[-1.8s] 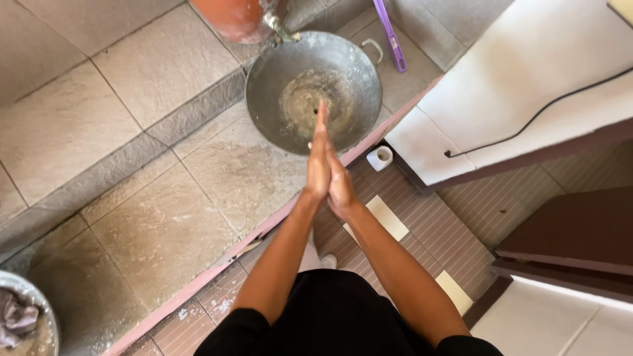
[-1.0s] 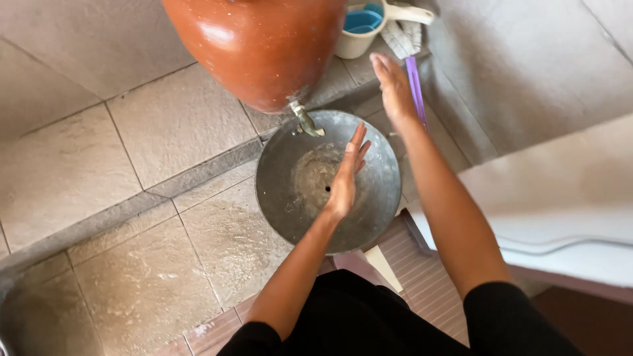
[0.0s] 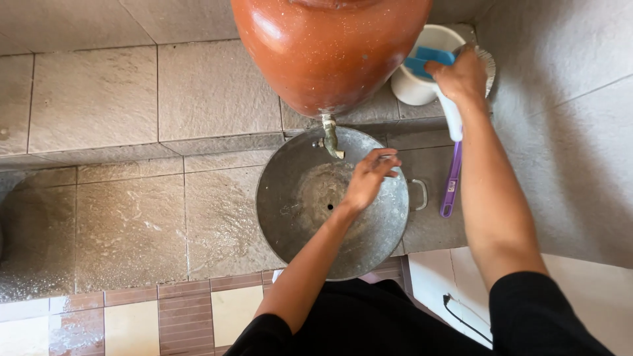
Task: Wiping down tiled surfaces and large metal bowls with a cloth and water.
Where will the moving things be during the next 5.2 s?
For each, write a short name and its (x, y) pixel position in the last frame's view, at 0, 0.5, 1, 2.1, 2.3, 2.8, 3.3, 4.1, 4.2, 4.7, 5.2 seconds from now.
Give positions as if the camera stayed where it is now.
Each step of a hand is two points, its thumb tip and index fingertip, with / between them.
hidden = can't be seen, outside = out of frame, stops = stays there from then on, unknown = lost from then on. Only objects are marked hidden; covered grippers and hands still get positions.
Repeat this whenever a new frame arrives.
white plastic water dipper: (427, 71) (418, 74) (419, 88) (279, 266) (145, 304) outside outside outside outside outside outside
blue scrub brush: (428, 61) (463, 72) (454, 77) (407, 109) (407, 109) hidden hidden hidden hidden hidden hidden
left hand: (393, 159)/(394, 152) (386, 131)/(389, 132) (392, 150)/(404, 155) (262, 344)/(280, 335) outside outside outside outside outside outside outside
right hand: (428, 68)/(453, 55) (486, 82)/(476, 85) (468, 77)/(455, 79) (380, 233)/(356, 213) (271, 252)/(255, 243) outside outside outside outside outside outside

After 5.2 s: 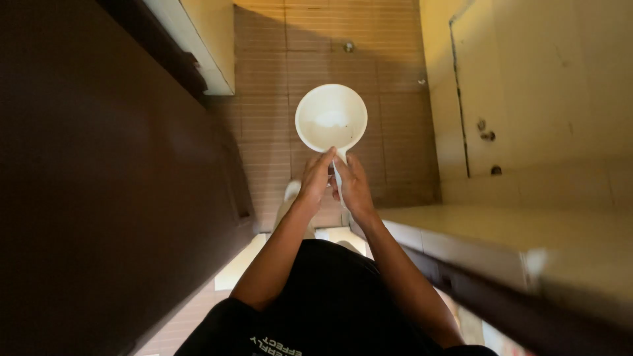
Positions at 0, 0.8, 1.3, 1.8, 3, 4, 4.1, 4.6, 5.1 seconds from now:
white plastic water dipper: (331, 121) outside outside outside outside outside outside outside outside
left hand: (332, 149)/(338, 163) outside outside outside outside outside outside outside outside/(294, 8)
right hand: (337, 157)/(333, 163) outside outside outside outside outside outside outside outside

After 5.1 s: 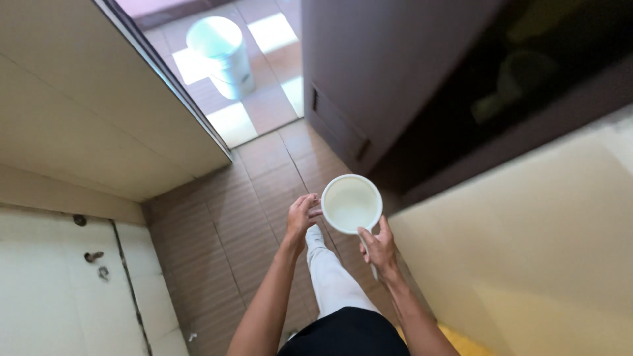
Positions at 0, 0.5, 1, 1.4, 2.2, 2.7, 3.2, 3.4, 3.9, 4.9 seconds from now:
white plastic water dipper: (352, 206) (289, 83) outside outside outside outside outside outside outside outside
left hand: (310, 196)/(316, 195) (254, 97)/(262, 99) (210, 2)/(221, 10) outside outside outside outside outside outside outside
right hand: (358, 228)/(367, 214) (298, 98)/(309, 82) outside outside outside outside outside outside outside outside

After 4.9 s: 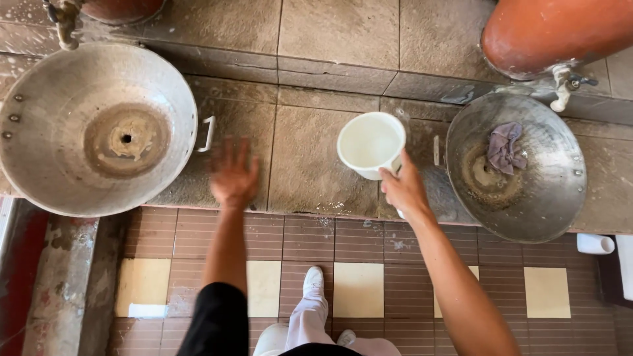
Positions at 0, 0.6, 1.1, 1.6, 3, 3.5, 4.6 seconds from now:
white plastic water dipper: (372, 145) (331, 120) (406, 159) (395, 166) (383, 164) (403, 178) (343, 213)
left hand: (256, 156)/(242, 135) (305, 153)/(295, 130) (379, 178)/(376, 144) (280, 151)/(274, 127) (249, 175)/(227, 158) (353, 186)/(341, 164) (257, 284)/(235, 276)
right hand: (380, 173)/(399, 144) (346, 143)/(356, 116) (417, 186)/(426, 163) (410, 191)/(420, 163) (406, 181)/(403, 162) (425, 198)/(426, 172) (371, 243)/(373, 209)

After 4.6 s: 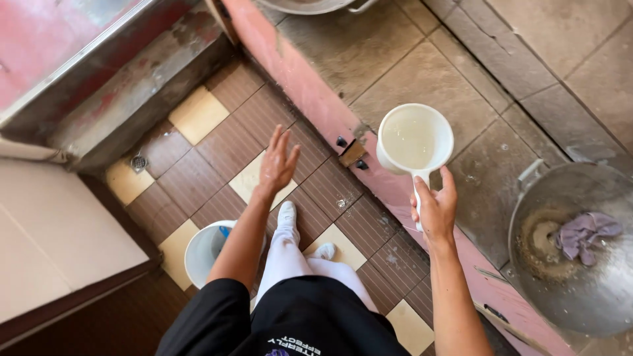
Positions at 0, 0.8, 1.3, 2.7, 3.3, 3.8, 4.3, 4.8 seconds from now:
white plastic water dipper: (413, 141) (265, 67) (236, 17) outside outside outside outside outside
left hand: (298, 147)/(286, 131) (195, 118)/(188, 107) (208, 56)/(203, 46) outside outside outside outside outside
right hand: (416, 178)/(437, 162) (275, 104)/(298, 77) (253, 47)/(268, 26) outside outside outside outside outside

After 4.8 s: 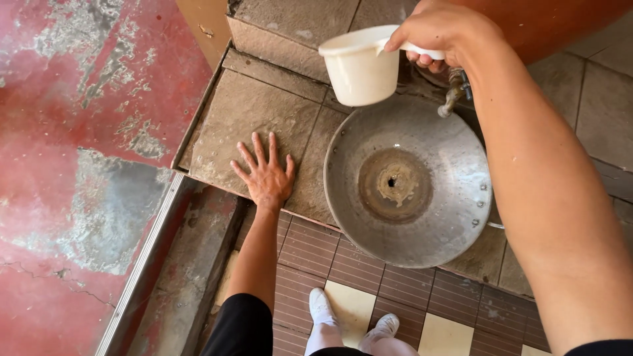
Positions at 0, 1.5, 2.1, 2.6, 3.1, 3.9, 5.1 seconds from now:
white plastic water dipper: (362, 65) (404, 128) outside outside outside outside outside
left hand: (289, 157)/(270, 132) (288, 159)/(274, 135) (286, 178)/(282, 168) (572, 176)/(566, 156) (607, 148)/(602, 122) (583, 104)/(571, 79) (544, 150)/(524, 118)
right hand: (389, 44)/(400, 49) (457, 169)/(443, 142) outside outside outside outside outside

